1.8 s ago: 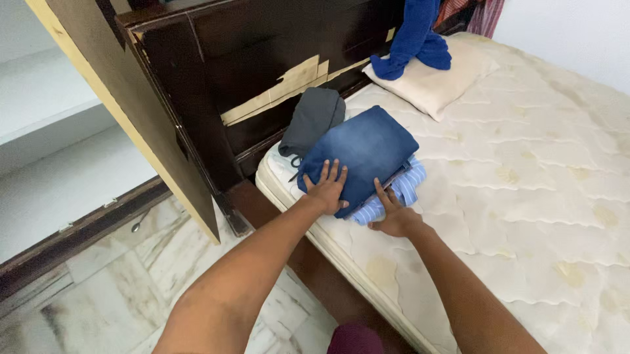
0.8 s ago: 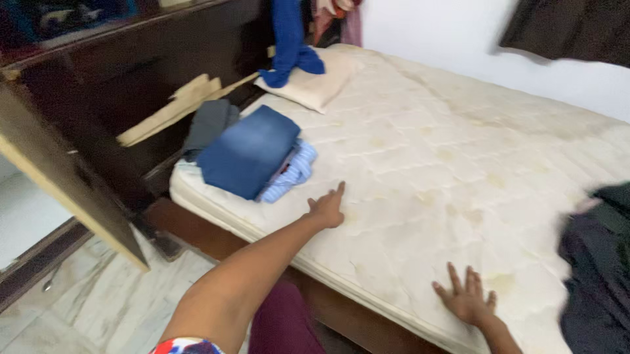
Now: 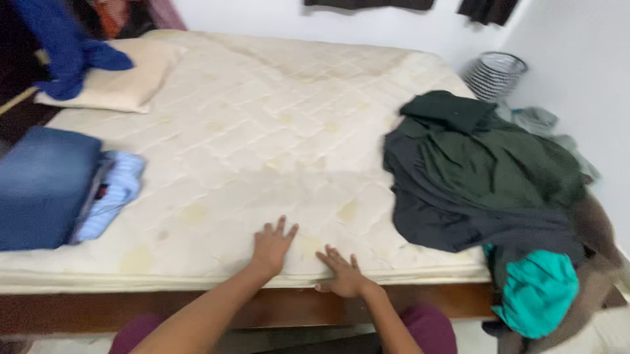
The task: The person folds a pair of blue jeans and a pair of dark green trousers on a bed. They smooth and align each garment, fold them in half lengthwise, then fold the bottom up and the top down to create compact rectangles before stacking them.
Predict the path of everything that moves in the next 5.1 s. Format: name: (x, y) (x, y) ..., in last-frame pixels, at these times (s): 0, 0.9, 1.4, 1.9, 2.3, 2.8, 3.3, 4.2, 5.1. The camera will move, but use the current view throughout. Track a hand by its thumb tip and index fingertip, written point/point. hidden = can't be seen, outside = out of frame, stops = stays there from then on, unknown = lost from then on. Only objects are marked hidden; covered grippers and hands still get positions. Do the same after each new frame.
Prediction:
dark green trousers: (448, 110) (448, 110) (448, 110) (453, 115) (407, 143) (331, 196) (320, 238) (309, 266) (296, 253)
left hand: (276, 252)/(294, 226) (300, 246)/(329, 219) (323, 231)/(344, 186) (324, 230)/(340, 180) (324, 228)/(336, 181) (330, 207)/(316, 196) (311, 352)/(324, 346) (301, 248)/(289, 217) (119, 200)/(147, 217)
right hand: (315, 290)/(317, 251) (472, 212)/(477, 198) (483, 143)/(482, 141) (487, 125)/(490, 113) (377, 183)/(372, 176) (336, 235)/(333, 238) (353, 226)/(368, 233) (289, 255)/(292, 235) (423, 221)/(417, 206)

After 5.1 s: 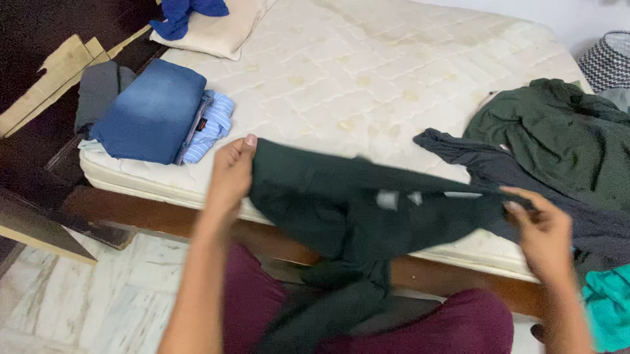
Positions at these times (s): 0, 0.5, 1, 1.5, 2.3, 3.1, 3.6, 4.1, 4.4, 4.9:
dark green trousers: (359, 218) (363, 194) (358, 205) (352, 200) (359, 195) (357, 207) (349, 206) (346, 192) (363, 118) (355, 149)
charcoal gray garment: (532, 192) (532, 192) (532, 192) (532, 192) hidden (561, 193) stops
left hand: (251, 135)/(267, 154) (310, 104)/(269, 90) (317, 210)/(298, 205) (310, 203)/(282, 182) (327, 203)/(296, 165) (310, 219)/(295, 220) (283, 205)/(259, 196) (304, 145)/(289, 133) (297, 73)/(285, 73) (289, 124)/(280, 126)
right hand: (510, 209)/(507, 192) (459, 128)/(491, 115) (383, 232)/(409, 216) (477, 202)/(480, 173) unknown

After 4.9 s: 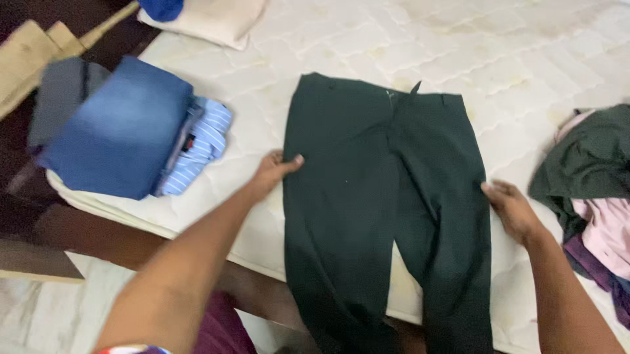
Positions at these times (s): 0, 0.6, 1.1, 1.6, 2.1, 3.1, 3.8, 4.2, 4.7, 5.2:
dark green trousers: (389, 202) (396, 233) (388, 247) (395, 239) (393, 220) (384, 229) (378, 242) (372, 229) (376, 246) (376, 231)
left hand: (301, 162)/(290, 158) (313, 254)/(309, 233) outside (269, 309)/(265, 294) (300, 319)/(287, 296) (362, 351)/(358, 337) (399, 348)/(390, 332) (389, 353)/(381, 336) outside/(375, 347) outside/(396, 341)
right hand: (481, 188)/(494, 186) (450, 269)/(505, 242) outside/(378, 328) outside outside (451, 341)/(486, 332) (494, 340)/(487, 334) outside/(447, 350) outside/(486, 340) (434, 345)/(438, 348)

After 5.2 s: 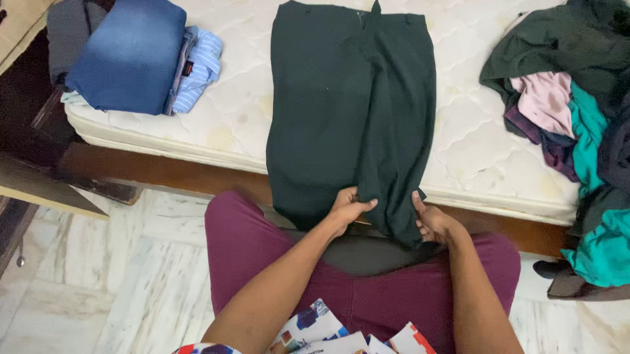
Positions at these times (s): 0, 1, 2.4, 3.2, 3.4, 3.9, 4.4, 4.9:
dark green trousers: (354, 118) (355, 111) (354, 117) (355, 114) (352, 118) (354, 130) (354, 133) (353, 127)
left hand: (377, 203)/(376, 195) (371, 206)/(361, 194) (404, 205)/(387, 185) (393, 207)/(383, 199) (366, 222)/(358, 210) (324, 174)/(315, 167) (256, 167)/(259, 162) (275, 156)/(263, 148)
right hand: (407, 199)/(412, 210) (419, 188)/(417, 192) (469, 174)/(451, 166) (405, 207)/(407, 203) (413, 232)/(412, 228) (423, 203)/(426, 202) (439, 228)/(443, 220) (407, 211)/(431, 214)

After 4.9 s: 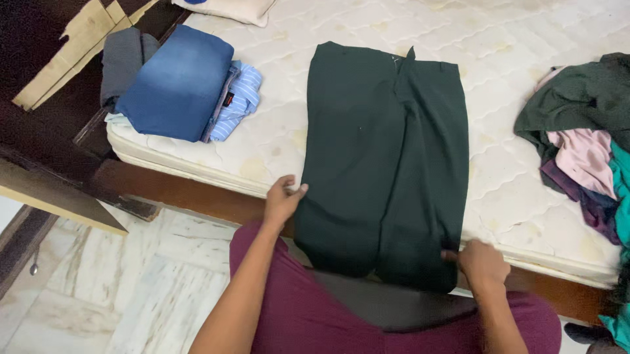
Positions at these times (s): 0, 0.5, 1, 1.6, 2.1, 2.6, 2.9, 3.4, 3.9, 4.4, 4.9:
dark green trousers: (384, 165) (382, 158) (379, 161) (376, 165) (387, 158) (383, 167) (388, 167) (392, 163) (393, 162) (389, 159) (393, 149)
left hand: (305, 188)/(293, 179) (286, 181)/(281, 182) (290, 197)/(272, 185) (366, 193)/(368, 187) (401, 180)/(388, 169) (396, 202)/(387, 197) (318, 173)/(305, 164) (287, 177)/(282, 177) (312, 171)/(307, 164) (400, 182)/(404, 156) (365, 148)/(361, 121)
right hand: (436, 257)/(461, 263) (354, 228)/(385, 236) (356, 208)/(374, 200) (444, 195)/(472, 197) (499, 201)/(503, 203) (492, 216)/(507, 215) (433, 201)/(435, 199) (369, 195)/(374, 198) (428, 184)/(435, 187) (479, 179)/(485, 172) (472, 116)/(470, 111)

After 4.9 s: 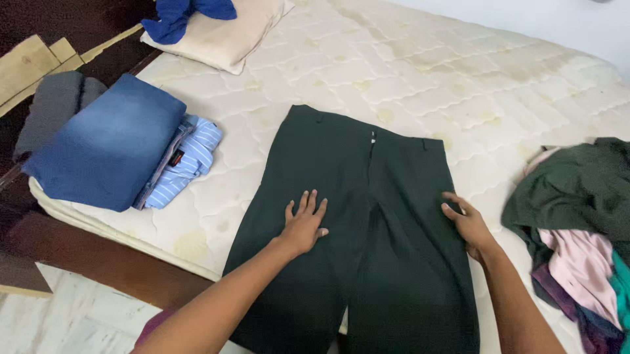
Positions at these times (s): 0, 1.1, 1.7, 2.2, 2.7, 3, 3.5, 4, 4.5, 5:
dark green trousers: (359, 231) (357, 227) (340, 231) (302, 225) (305, 232) (311, 246) (330, 264) (327, 258) (329, 261) (336, 256)
left hand: (326, 232)/(324, 199) (477, 270)/(453, 255) (432, 283)/(410, 234) (236, 269)/(227, 231) (233, 277)/(224, 253) (254, 295)/(253, 274) (279, 345)/(258, 316) (267, 328)/(259, 308) (266, 319)/(274, 322) (277, 330)/(280, 322)
right hand: (448, 209)/(446, 200) (452, 206)/(447, 196) (427, 160)/(426, 143) (275, 156)/(278, 134) (331, 264)/(368, 249) (347, 289)/(358, 278) outside/(391, 347) (354, 346)/(370, 340) (396, 342)/(397, 348) (404, 343)/(409, 348)

